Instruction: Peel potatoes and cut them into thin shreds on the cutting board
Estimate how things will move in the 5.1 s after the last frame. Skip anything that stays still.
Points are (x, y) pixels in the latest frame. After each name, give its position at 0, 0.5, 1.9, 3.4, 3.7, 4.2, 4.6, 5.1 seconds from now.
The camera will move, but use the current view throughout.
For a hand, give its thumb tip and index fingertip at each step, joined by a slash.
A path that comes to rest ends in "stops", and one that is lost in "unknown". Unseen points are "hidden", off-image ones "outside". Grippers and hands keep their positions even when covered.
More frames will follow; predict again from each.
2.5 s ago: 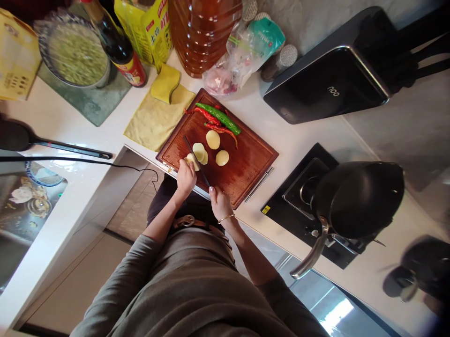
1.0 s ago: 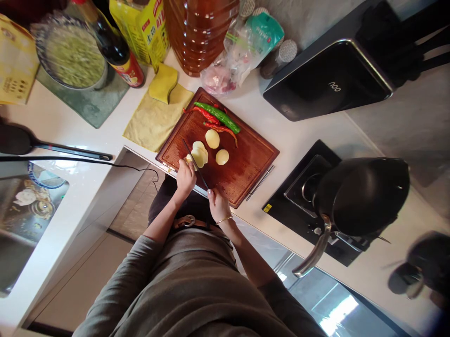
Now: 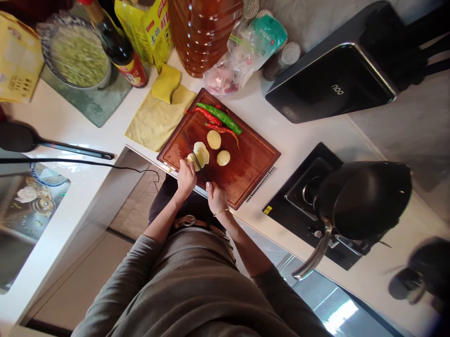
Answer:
black kitchen knife: (195, 157) (197, 168) (193, 157) (194, 160) (192, 158) (191, 154) (192, 161) (194, 164)

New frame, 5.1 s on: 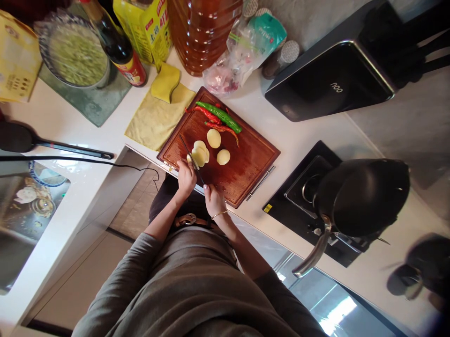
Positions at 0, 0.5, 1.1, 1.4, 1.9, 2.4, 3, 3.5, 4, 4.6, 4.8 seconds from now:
right hand: (205, 186)/(204, 192) (204, 185)/(203, 190) (200, 178)/(202, 184) (200, 178)/(201, 184) (200, 178)/(201, 183) (201, 178)/(201, 184) (203, 179)/(201, 185) (206, 184)/(203, 191) (205, 184)/(203, 191) (202, 182)/(202, 187) (200, 179)/(201, 186)

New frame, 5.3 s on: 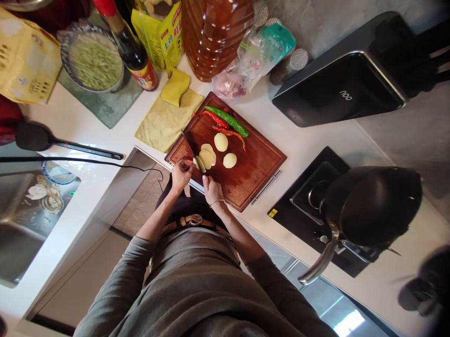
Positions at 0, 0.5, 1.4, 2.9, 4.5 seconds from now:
black kitchen knife: (195, 154) (197, 155) (198, 160) (194, 156) (232, 152)
peeled potato piece: (195, 162) (196, 163) (195, 162) (195, 162) (214, 161)
left hand: (194, 165)/(193, 164) (194, 165)/(193, 165) (194, 166)/(193, 165) (193, 165)/(192, 164) (215, 167)/(215, 156)
right hand: (204, 177)/(203, 183) (208, 181)/(206, 188) (209, 185)/(207, 192) (202, 178)/(203, 184) (239, 184)/(228, 190)

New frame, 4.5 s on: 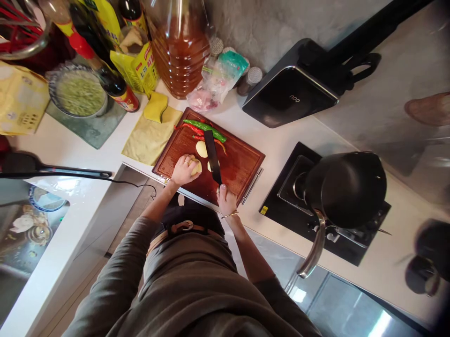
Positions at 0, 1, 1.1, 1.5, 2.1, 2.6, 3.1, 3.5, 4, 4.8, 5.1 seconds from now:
black kitchen knife: (212, 157) (202, 164) (201, 164) (195, 164) (196, 165) (197, 164) (187, 168) (179, 183) (191, 178) (197, 167) (196, 167)
peeled potato piece: (195, 167) (190, 167) (189, 166) (185, 165) (187, 165) (188, 164) (182, 166) (182, 166) (182, 166) (186, 167) (187, 165)
thin potato slice: hidden hidden hidden hidden hidden hidden (200, 169) (186, 174) (162, 150) hidden hidden
left hand: (200, 173)/(199, 163) (199, 174)/(192, 157) (197, 176)/(187, 157) (191, 170)/(183, 159) (192, 170)/(182, 159) (192, 169)/(183, 160) (174, 174)/(165, 162) (190, 177)/(192, 168) (161, 153)/(162, 153) (187, 166)/(182, 165) (190, 164)/(182, 161)
right hand: (222, 185)/(215, 193) (212, 183)/(211, 188) (211, 183)/(211, 187) (207, 183)/(208, 187) (208, 185)/(210, 189) (209, 182)/(209, 186) (202, 188)/(208, 186) (195, 194)/(201, 190) (205, 196)/(209, 194) (208, 184)/(208, 190) (208, 185)/(209, 188)

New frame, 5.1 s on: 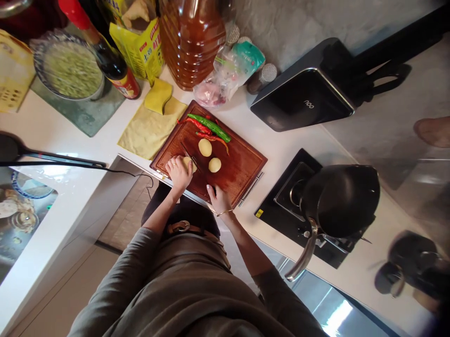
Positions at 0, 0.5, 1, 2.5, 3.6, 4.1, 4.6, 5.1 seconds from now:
left hand: (191, 162)/(183, 158) (190, 162)/(183, 161) (190, 163)/(185, 163) (188, 164)/(186, 163) (188, 164)/(185, 163) (188, 164)/(185, 163) (185, 168)/(182, 161) (186, 181)/(187, 166)

